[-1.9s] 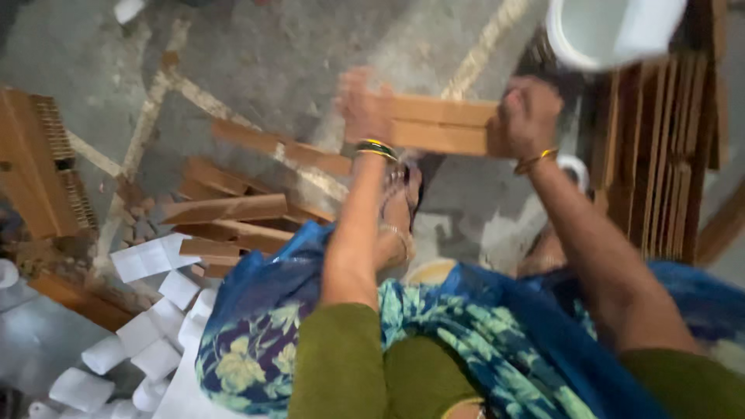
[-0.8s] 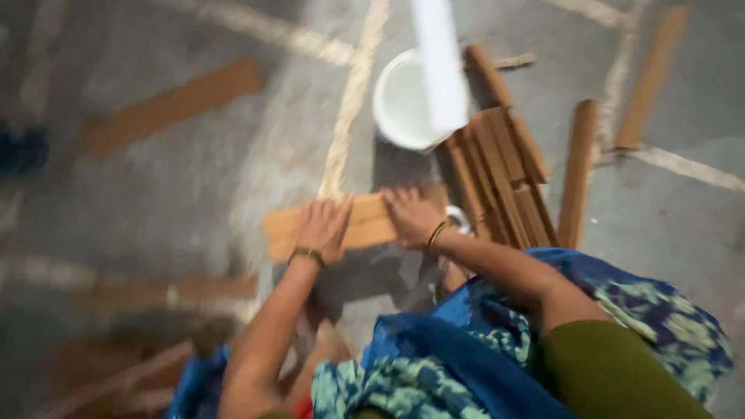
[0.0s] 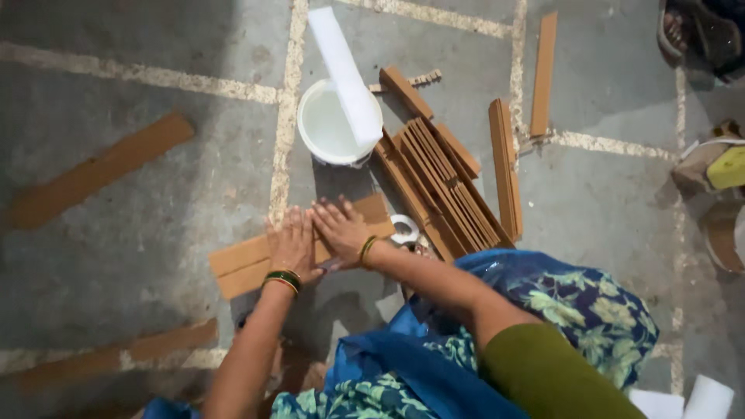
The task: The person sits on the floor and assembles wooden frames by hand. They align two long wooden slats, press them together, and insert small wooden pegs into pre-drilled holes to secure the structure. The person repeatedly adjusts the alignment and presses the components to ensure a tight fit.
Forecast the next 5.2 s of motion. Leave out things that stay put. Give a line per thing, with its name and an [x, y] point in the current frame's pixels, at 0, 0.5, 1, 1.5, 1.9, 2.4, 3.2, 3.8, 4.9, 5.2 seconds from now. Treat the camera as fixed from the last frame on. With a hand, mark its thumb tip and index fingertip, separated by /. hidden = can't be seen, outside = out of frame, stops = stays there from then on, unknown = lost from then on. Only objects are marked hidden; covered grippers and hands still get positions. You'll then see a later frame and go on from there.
stack of folded brown cardboard slats: [303, 247] [303, 250] [287, 257] [295, 257] [290, 262] [285, 247] [300, 246] [303, 245] [320, 235] [304, 242]
left hand: [319, 268]/[304, 209] [320, 267]/[305, 216] [317, 280]/[303, 218] [331, 256]/[336, 219] [331, 277]/[326, 221] [288, 272]/[282, 226] [270, 284]/[257, 231] [266, 279]/[261, 231] [278, 289]/[260, 238] [257, 286]/[248, 233]
right hand: [331, 260]/[312, 207] [334, 265]/[315, 219] [349, 263]/[324, 208] [361, 258]/[342, 212] [349, 271]/[329, 212] [295, 247]/[283, 221] [287, 281]/[264, 233] [282, 262]/[267, 233] [287, 268]/[269, 231] [291, 260]/[272, 231]

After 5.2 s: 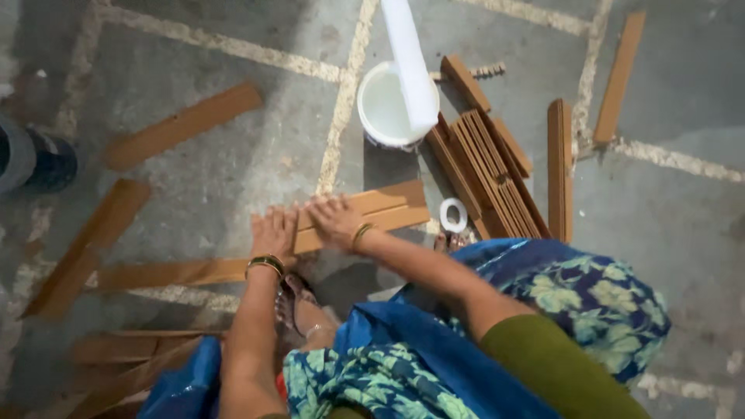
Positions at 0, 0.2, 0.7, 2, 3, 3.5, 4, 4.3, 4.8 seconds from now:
stack of folded brown cardboard slats: [342, 219] [329, 225] [327, 234] [311, 234] [306, 237] [303, 238] [307, 242] [306, 232] [344, 225]
left hand: [294, 254]/[293, 201] [329, 259]/[323, 202] [334, 256]/[331, 206] [357, 245]/[350, 195] [357, 255]/[355, 208] [345, 212]/[334, 198] [348, 222]/[340, 213] [238, 218]/[218, 217] [274, 203]/[274, 217]
right hand: [328, 233]/[315, 203] [369, 236]/[348, 194] [369, 250]/[349, 205] [358, 253]/[357, 197] [369, 247]/[361, 202] [338, 232]/[336, 209] [337, 234]/[336, 219] [348, 216]/[359, 209] [326, 206]/[330, 190]

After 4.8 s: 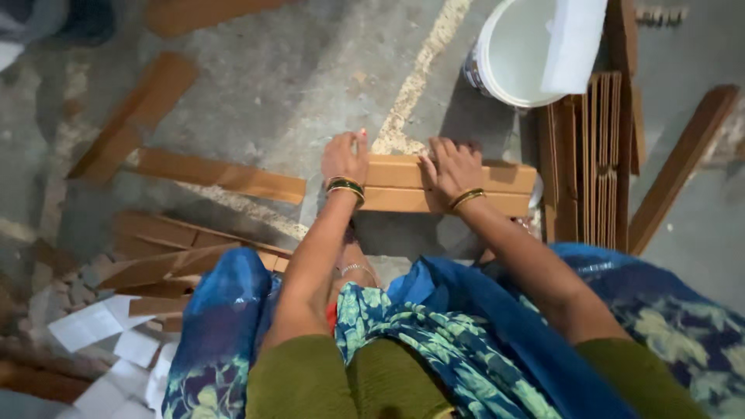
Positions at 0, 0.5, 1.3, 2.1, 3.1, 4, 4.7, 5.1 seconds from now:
stack of folded brown cardboard slats: [433, 185] [428, 181] [416, 164] [425, 176] [416, 177] [421, 171] [422, 165] [423, 163]
left hand: [362, 134]/[355, 147] [354, 135]/[348, 138] [322, 135]/[315, 142] [326, 142]/[319, 150] [431, 155]/[420, 153] [383, 146]/[379, 143] [353, 144]/[345, 137] [351, 139]/[335, 129]
right hand: [423, 159]/[432, 140] [419, 155]/[429, 137] [531, 144]/[509, 159] [530, 162]/[519, 167] [434, 161]/[436, 151] [388, 161]/[391, 142] [362, 168]/[362, 140] [366, 162]/[367, 138]

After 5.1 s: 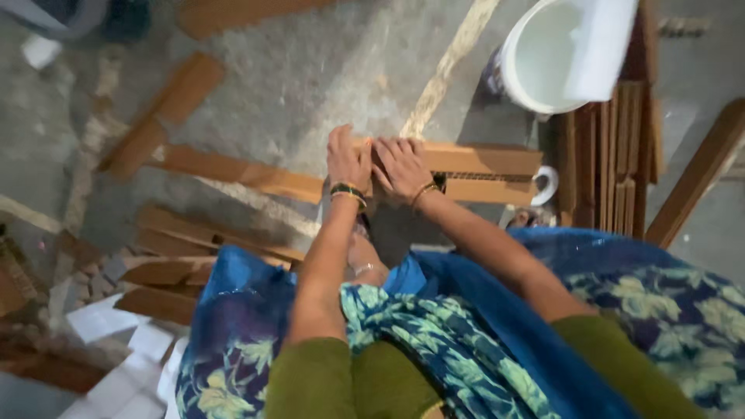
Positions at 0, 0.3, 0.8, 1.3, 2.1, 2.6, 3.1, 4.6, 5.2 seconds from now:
stack of folded brown cardboard slats: [435, 173] [424, 185] [428, 164] [426, 192] [422, 195] [427, 171] [421, 194] [429, 182] [425, 183]
left hand: [363, 147]/[347, 136] [335, 143]/[344, 163] [328, 147]/[333, 150] [351, 141]/[334, 126] [404, 164]/[386, 139] [333, 124]/[334, 132] [408, 168]/[396, 143] [341, 144]/[337, 148] [411, 174]/[401, 149]
right hand: [378, 172]/[379, 148] [493, 179]/[496, 169] [546, 161]/[533, 164] [510, 154]/[518, 154] [477, 165]/[489, 145] [535, 145]/[520, 151] [470, 182]/[481, 168] [532, 155]/[526, 153] [465, 178]/[478, 160]

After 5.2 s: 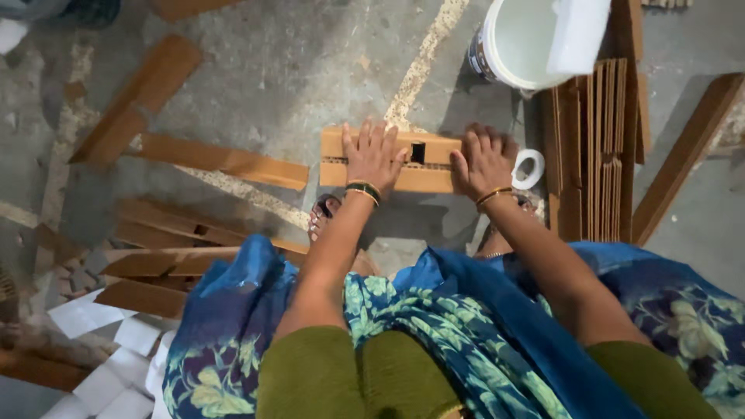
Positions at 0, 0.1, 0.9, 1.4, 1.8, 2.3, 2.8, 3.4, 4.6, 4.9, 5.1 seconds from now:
stack of folded brown cardboard slats: [417, 162] [417, 165] [423, 157] [420, 148] [424, 138] [413, 144] [415, 142] [421, 145] [415, 136] [417, 140] [425, 131]
left hand: [403, 153]/[392, 128] [403, 155]/[392, 132] [332, 118]/[324, 131] [324, 131]/[322, 146] [372, 112]/[357, 98] [398, 126]/[385, 114] [430, 127]/[420, 111] [437, 128]/[428, 122] [443, 122]/[441, 108] [407, 152]/[382, 96] [402, 154]/[385, 107]
right hand: [457, 155]/[469, 137] [454, 158]/[465, 138] [526, 125]/[506, 136] [529, 133]/[522, 150] [501, 120]/[517, 111] [464, 128]/[480, 109] [449, 129]/[457, 117] [448, 134]/[454, 115] [452, 123]/[454, 109] [440, 149]/[459, 106] [440, 148]/[454, 99]

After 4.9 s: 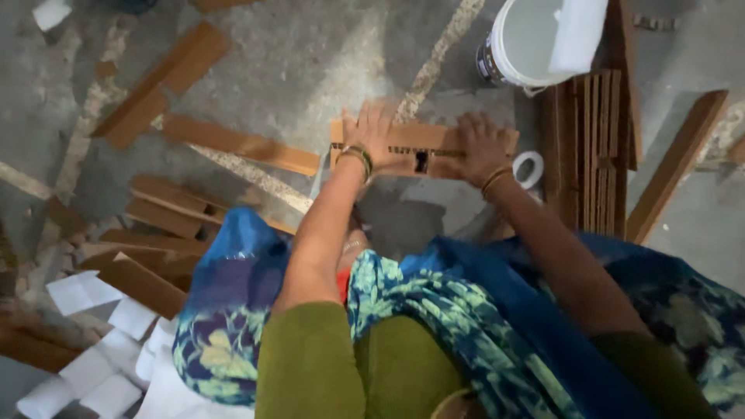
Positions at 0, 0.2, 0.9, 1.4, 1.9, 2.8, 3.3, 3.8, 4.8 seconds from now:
stack of folded brown cardboard slats: [423, 150] [430, 142] [431, 138] [430, 143] [432, 139] stops
left hand: [412, 161]/[392, 106] [407, 163]/[393, 117] [412, 152]/[396, 106] [410, 165]/[400, 111] [415, 165]/[406, 104] [419, 162]/[410, 99] [416, 159]/[411, 100] [420, 151]/[410, 99] [416, 154]/[413, 94]
right hand: [444, 161]/[464, 121] [443, 160]/[460, 115] [443, 149]/[453, 114] [461, 141]/[467, 108] [558, 40]/[546, 10] [544, 47]/[542, 24] [493, 113]/[474, 103] [449, 142]/[438, 139] [448, 151]/[434, 141]

